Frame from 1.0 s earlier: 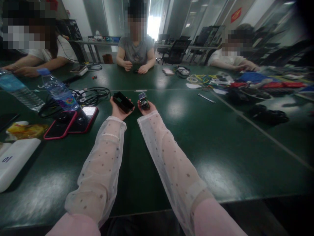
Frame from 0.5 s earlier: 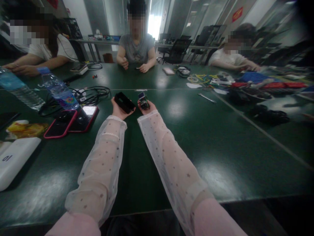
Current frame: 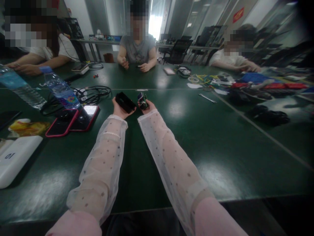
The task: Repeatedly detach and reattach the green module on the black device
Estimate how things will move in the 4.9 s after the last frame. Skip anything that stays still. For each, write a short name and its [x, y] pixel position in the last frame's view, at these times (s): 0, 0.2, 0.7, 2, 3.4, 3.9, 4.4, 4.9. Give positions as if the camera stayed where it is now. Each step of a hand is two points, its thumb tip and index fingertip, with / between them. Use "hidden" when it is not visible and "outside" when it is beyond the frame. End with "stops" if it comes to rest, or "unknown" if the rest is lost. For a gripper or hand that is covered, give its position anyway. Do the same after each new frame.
black plastic device case: [126, 102] [126, 102] [125, 103] [125, 104] [130, 103] [138, 100] [141, 99] [138, 91]
green circuit board module: [143, 101] [142, 100] [129, 93] [127, 102] [133, 101] [137, 100] [141, 99] [145, 98]
left hand: [115, 96]/[128, 98] [115, 96]/[128, 98] [116, 97]/[130, 97] [116, 98]/[129, 98] [121, 94]/[134, 99] [140, 100]/[138, 101] [144, 99]/[139, 98] [133, 88]/[134, 89]
right hand: [145, 100]/[143, 99] [145, 99]/[145, 96] [131, 90]/[131, 83] [140, 96]/[139, 96] [147, 99]/[144, 96] [145, 98]/[141, 95] unknown

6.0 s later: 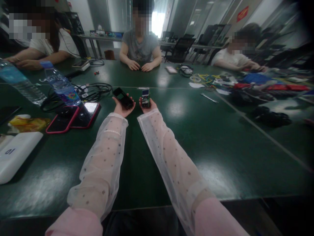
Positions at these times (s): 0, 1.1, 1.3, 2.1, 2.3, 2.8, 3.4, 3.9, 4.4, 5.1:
green circuit board module: [146, 99] [146, 99] [146, 99] [146, 99] [146, 99] [145, 99] [144, 98] [144, 92] [132, 92] [126, 97]
right hand: [149, 98]/[144, 96] [150, 98]/[144, 96] [150, 98]/[144, 96] [149, 98]/[144, 96] [149, 98]/[144, 96] [149, 98]/[143, 96] [148, 97]/[145, 95] [148, 90]/[148, 86] [136, 89]/[135, 84] [152, 99]/[149, 97]

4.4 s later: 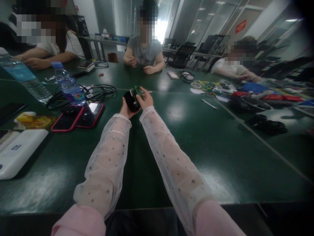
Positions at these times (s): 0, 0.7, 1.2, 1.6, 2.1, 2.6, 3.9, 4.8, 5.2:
black plastic device case: [131, 101] [129, 102] [130, 101] [131, 102] [132, 102] [138, 101] [141, 95] [134, 102] [135, 103]
green circuit board module: [137, 94] [130, 100] [131, 99] [132, 100] [134, 100] hidden [150, 100] stops
left hand: [123, 97]/[136, 98] [121, 99]/[131, 99] [122, 98]/[131, 98] [122, 97]/[132, 98] [124, 96]/[134, 98] [136, 97]/[139, 100] [141, 95]/[140, 97] [125, 97]/[137, 99] [126, 98]/[137, 99]
right hand: [140, 92]/[140, 87] [155, 102]/[152, 101] [154, 102]/[151, 101] [154, 102]/[151, 100] [154, 102]/[151, 99] [151, 100]/[149, 98] stops

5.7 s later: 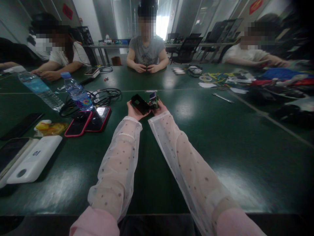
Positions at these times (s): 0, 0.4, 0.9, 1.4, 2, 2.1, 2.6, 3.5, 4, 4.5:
black plastic device case: [140, 104] [140, 105] [140, 104] [137, 106] [139, 105] [139, 105] [141, 105] [149, 107] [155, 102] [150, 95]
green circuit board module: [154, 100] [154, 99] [142, 93] [140, 102] [139, 102] [140, 102] [142, 103] [152, 108] [155, 106] [158, 104]
left hand: [132, 100]/[142, 100] [131, 100]/[142, 100] [132, 100]/[143, 100] [132, 101]/[141, 100] [131, 100]/[141, 100] [131, 100]/[142, 100] [132, 96]/[142, 101] [149, 100]/[149, 103] [160, 103]/[153, 102] [146, 92]/[147, 93]
right hand: [157, 100]/[157, 97] [156, 97]/[157, 94] [145, 91]/[145, 84] [137, 106]/[135, 99] [164, 99]/[162, 98] [166, 100]/[164, 100] [165, 101]/[163, 100] [162, 100]/[158, 100] [159, 100]/[153, 99] [161, 101]/[156, 98]

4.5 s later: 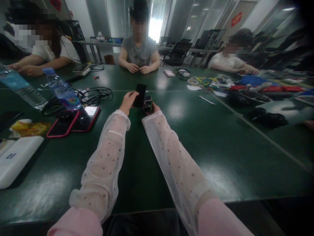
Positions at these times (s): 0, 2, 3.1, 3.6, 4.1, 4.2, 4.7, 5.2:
black plastic device case: [140, 96] [130, 104] [132, 104] [143, 103] [136, 95] [131, 97] [127, 104] [125, 104]
green circuit board module: [148, 104] hidden [134, 102] [141, 103] [147, 104] stops
left hand: [136, 92]/[136, 93] [120, 97]/[136, 100] [124, 95]/[135, 100] unknown

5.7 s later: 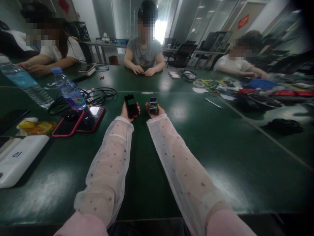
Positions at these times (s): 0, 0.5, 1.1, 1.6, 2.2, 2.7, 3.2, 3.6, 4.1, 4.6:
green circuit board module: [154, 106] [153, 106] [153, 106] [153, 106] [153, 106] [152, 106] [150, 103] [140, 99] [139, 101] [136, 104]
right hand: [157, 104]/[151, 101] [156, 104]/[151, 102] [156, 104]/[150, 101] [156, 104]/[150, 101] [156, 104]/[151, 101] [156, 103]/[150, 101] [153, 98]/[152, 96] [148, 90]/[146, 86] [140, 98]/[140, 92] [150, 93]/[146, 94]

